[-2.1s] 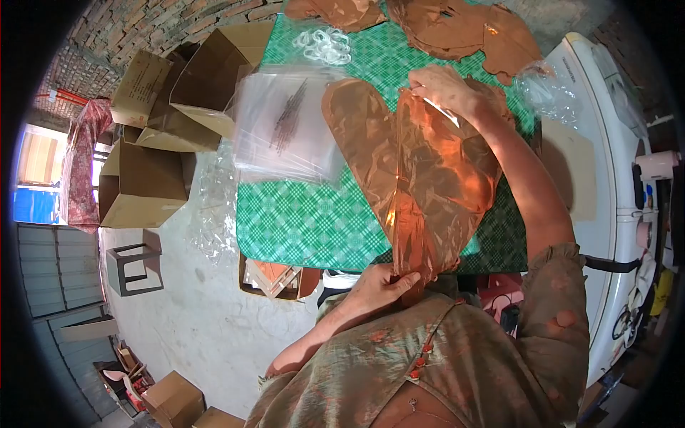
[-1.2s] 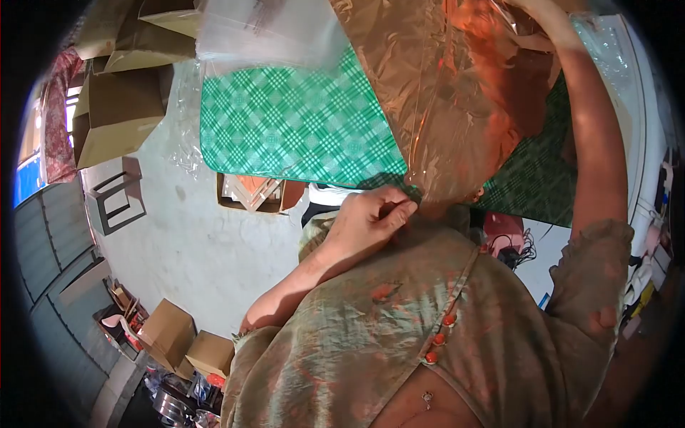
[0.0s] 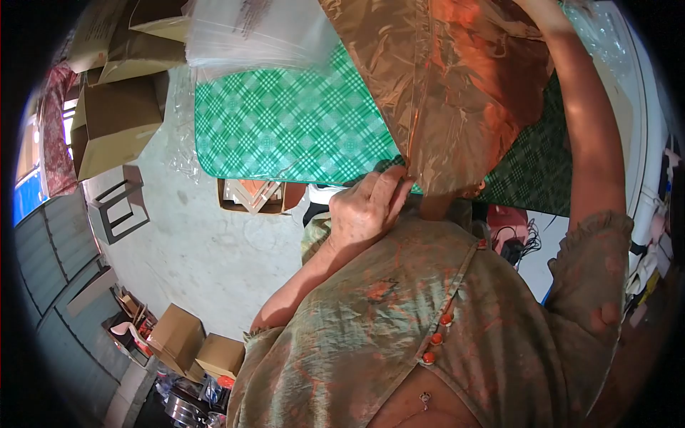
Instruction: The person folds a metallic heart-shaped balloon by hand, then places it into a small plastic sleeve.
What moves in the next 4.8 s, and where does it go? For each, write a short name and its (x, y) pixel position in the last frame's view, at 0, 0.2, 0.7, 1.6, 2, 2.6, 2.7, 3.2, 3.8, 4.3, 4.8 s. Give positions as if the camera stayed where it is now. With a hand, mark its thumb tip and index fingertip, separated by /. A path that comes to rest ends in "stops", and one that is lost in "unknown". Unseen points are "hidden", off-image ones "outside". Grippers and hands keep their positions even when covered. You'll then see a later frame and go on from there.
copper foil heart-shaped balloon: (443, 74) (443, 76) (443, 80) (474, 63) (471, 63) (467, 61) (467, 61) (457, 57) stops

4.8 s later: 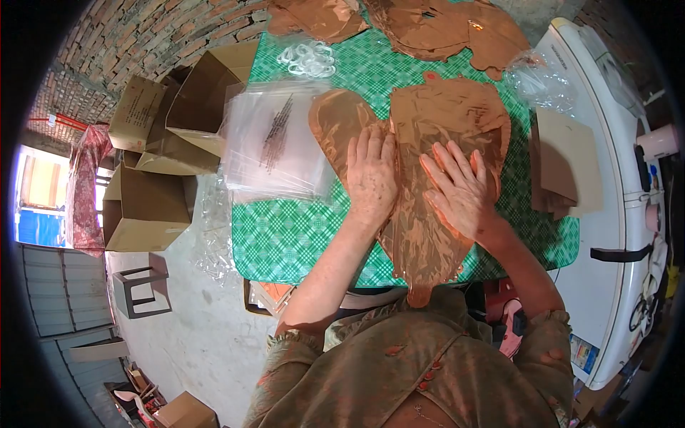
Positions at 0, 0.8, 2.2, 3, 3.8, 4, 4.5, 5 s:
copper foil heart-shaped balloon: (420, 172) (420, 171) (421, 173) (420, 173) (420, 173) (419, 174) (419, 188) (418, 186)
left hand: (389, 156)/(388, 132) (390, 156)/(387, 140) (392, 162)/(398, 134) (395, 162)/(389, 131) (388, 153)/(379, 131) (367, 178)/(357, 163) (362, 197)/(368, 194) (372, 178)/(372, 175)
right hand: (431, 193)/(427, 158) (427, 191)/(426, 153) (422, 204)/(419, 164) (419, 204)/(413, 163) (421, 171)/(416, 137) stops

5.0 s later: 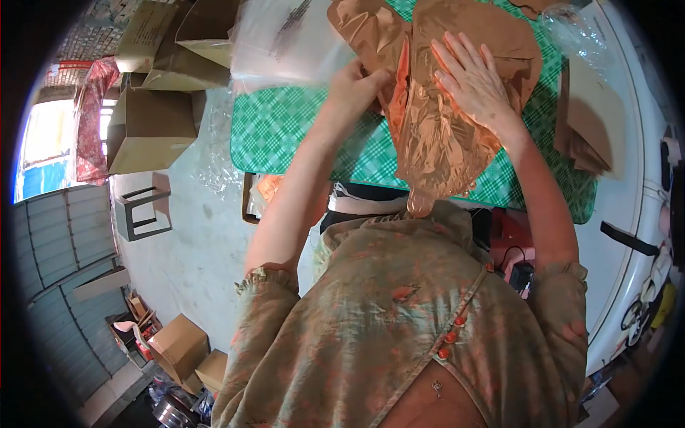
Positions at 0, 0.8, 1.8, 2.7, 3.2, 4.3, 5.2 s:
copper foil heart-shaped balloon: (437, 89) (460, 83) (465, 89) stops
left hand: (388, 69)/(389, 69) (398, 29)/(405, 20) (432, 61)/(425, 29) (437, 68)/(430, 33) (438, 101)/(444, 62) (471, 115)/(462, 57) (470, 113)/(465, 65)
right hand: (440, 72)/(437, 41) (441, 75)/(439, 45) (448, 80)/(445, 49) (449, 59)/(448, 31) (446, 75)/(452, 40) (455, 66)/(449, 35) (507, 40)/(528, 24)

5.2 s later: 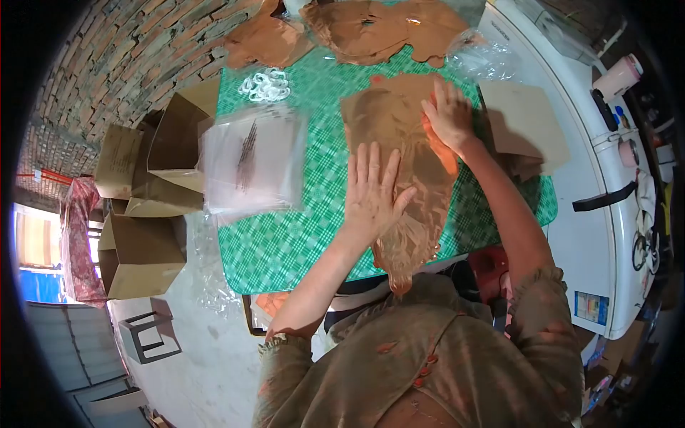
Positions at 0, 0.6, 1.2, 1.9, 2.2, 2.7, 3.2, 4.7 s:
copper foil heart-shaped balloon: (405, 171) (403, 173) (409, 175) (399, 180) (397, 178) (402, 174) (399, 174) (388, 176)
left hand: (411, 188)/(393, 149) (384, 151)/(374, 125) (393, 148)/(387, 121) stops
right hand: (423, 102)/(435, 77) (443, 247)/(438, 215) (417, 268)/(404, 252) (397, 273)/(384, 259) (407, 272)/(386, 253) (371, 269)/(357, 238) (422, 155)/(430, 127) (415, 121)/(416, 97)

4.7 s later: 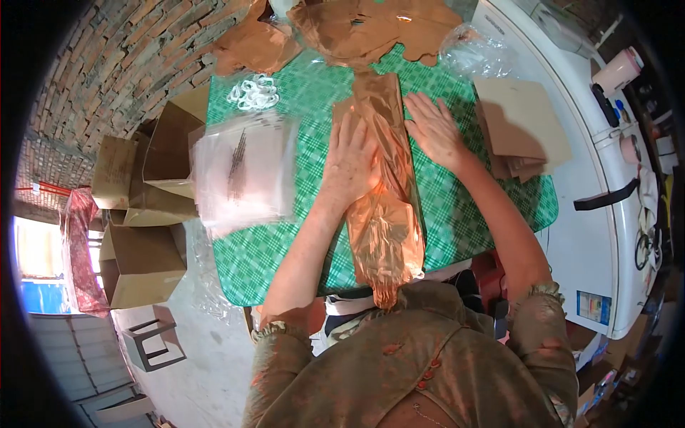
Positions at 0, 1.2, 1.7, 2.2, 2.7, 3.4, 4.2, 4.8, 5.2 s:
left hand: (378, 157)/(376, 131) (378, 168)/(372, 127) (383, 168)/(375, 127) (388, 169)/(380, 123) (387, 167)/(381, 124) (376, 157)/(372, 128) (400, 148)/(401, 119) (395, 145)/(397, 118) (395, 145)/(396, 119)
right hand: (408, 124)/(408, 98) (395, 113)/(395, 87) (392, 117)/(389, 93) (387, 122)/(387, 95) (410, 184)/(402, 154) (395, 205)/(389, 170) (394, 203)/(387, 170) (398, 228)/(395, 187) (411, 314)/(415, 266)

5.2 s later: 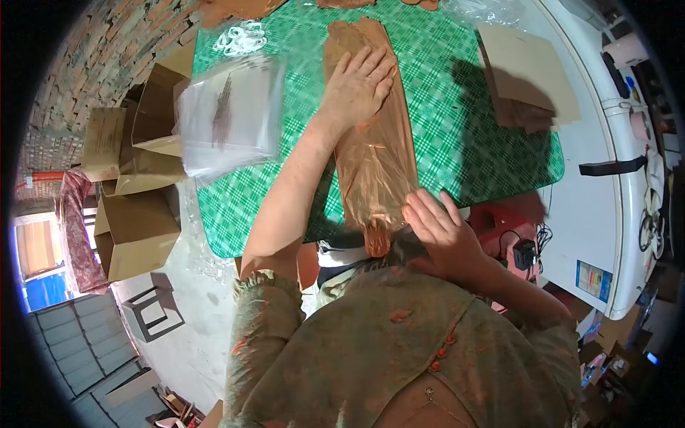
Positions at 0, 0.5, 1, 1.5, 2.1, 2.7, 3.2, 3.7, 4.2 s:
left hand: (390, 82)/(391, 56) (388, 80)/(391, 53) (386, 81)/(381, 48) (386, 83)/(378, 50) (384, 82)/(379, 51) (385, 81)/(380, 51) (384, 80)/(380, 50) (385, 82)/(385, 53) (385, 81)/(385, 53)
right hand: (406, 264)/(411, 210) (425, 139)/(417, 124) (402, 87)/(396, 78) (390, 46)/(386, 42) (394, 53)/(390, 50) (416, 199)/(409, 188) (398, 182)/(402, 130) (403, 159)/(405, 127) (403, 107)/(403, 96)

